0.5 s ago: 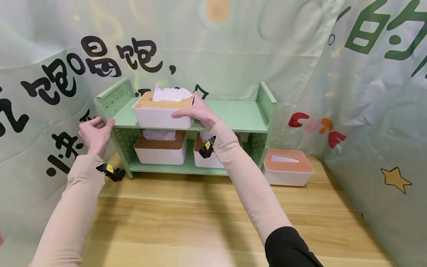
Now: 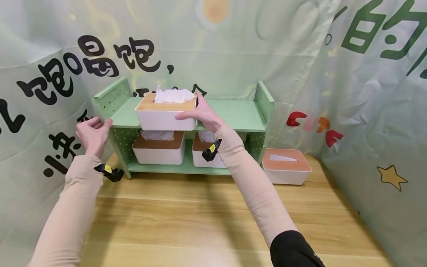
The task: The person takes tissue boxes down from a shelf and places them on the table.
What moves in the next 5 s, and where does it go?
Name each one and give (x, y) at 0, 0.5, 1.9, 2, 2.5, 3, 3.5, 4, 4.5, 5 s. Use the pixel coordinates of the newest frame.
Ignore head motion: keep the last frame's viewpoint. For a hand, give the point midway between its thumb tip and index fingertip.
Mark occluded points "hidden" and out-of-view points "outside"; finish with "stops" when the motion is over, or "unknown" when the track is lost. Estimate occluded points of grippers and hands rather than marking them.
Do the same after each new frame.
white tissue box with light bamboo lid: (166, 111) (172, 112) (183, 117) (184, 118) (193, 121) (200, 125) (206, 130) (213, 137) (219, 144) (225, 153)
right hand: (186, 103) (191, 101) (205, 106) (208, 107) (217, 111) (224, 115) (231, 120) (238, 127) (244, 136) (247, 147)

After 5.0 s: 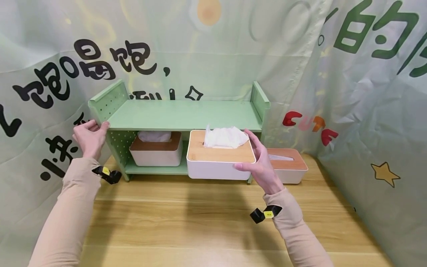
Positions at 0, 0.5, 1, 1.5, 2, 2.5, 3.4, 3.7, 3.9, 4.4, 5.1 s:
white tissue box with light bamboo lid: (221, 154) (227, 165) (230, 174) (236, 183) (243, 190) (252, 194) (261, 198) (262, 200) (262, 201) (264, 201) (266, 204)
right hand: (243, 147) (247, 159) (249, 168) (255, 177) (262, 185) (271, 189) (280, 193) (280, 195) (280, 195) (282, 197) (284, 201)

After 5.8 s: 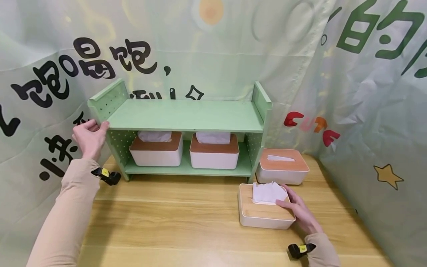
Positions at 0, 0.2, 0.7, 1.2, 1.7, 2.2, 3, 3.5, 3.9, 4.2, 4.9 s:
white tissue box with light bamboo lid: (267, 205) (271, 204) (281, 203) (289, 202) (291, 203) stops
right hand: (283, 193) (288, 192) (297, 192) (305, 191) (308, 191) (308, 191) (309, 191) (308, 191) (308, 191) (310, 190) (312, 181)

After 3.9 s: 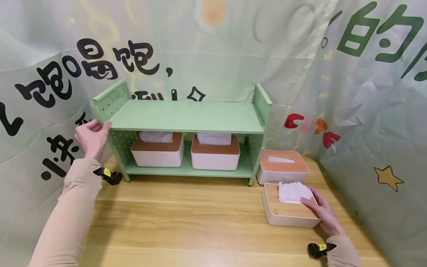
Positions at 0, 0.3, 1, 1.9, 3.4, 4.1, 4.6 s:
right hand: (309, 192) (311, 192) (312, 182) (273, 177) (241, 159) (238, 153) (236, 149)

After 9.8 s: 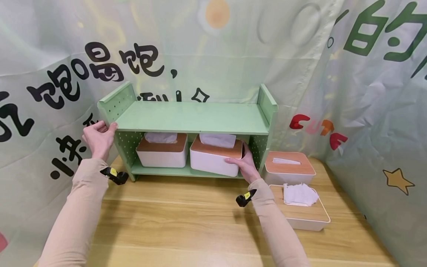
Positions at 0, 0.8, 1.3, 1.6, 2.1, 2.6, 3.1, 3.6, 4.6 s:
white tissue box with reddish wooden lid: (216, 156) (216, 159) (216, 163) (216, 166) (218, 170) (221, 175) (223, 180) (226, 185) (228, 192)
right hand: (238, 149) (240, 153) (239, 158) (239, 160) (240, 165) (244, 170) (246, 176) (248, 181) (250, 188)

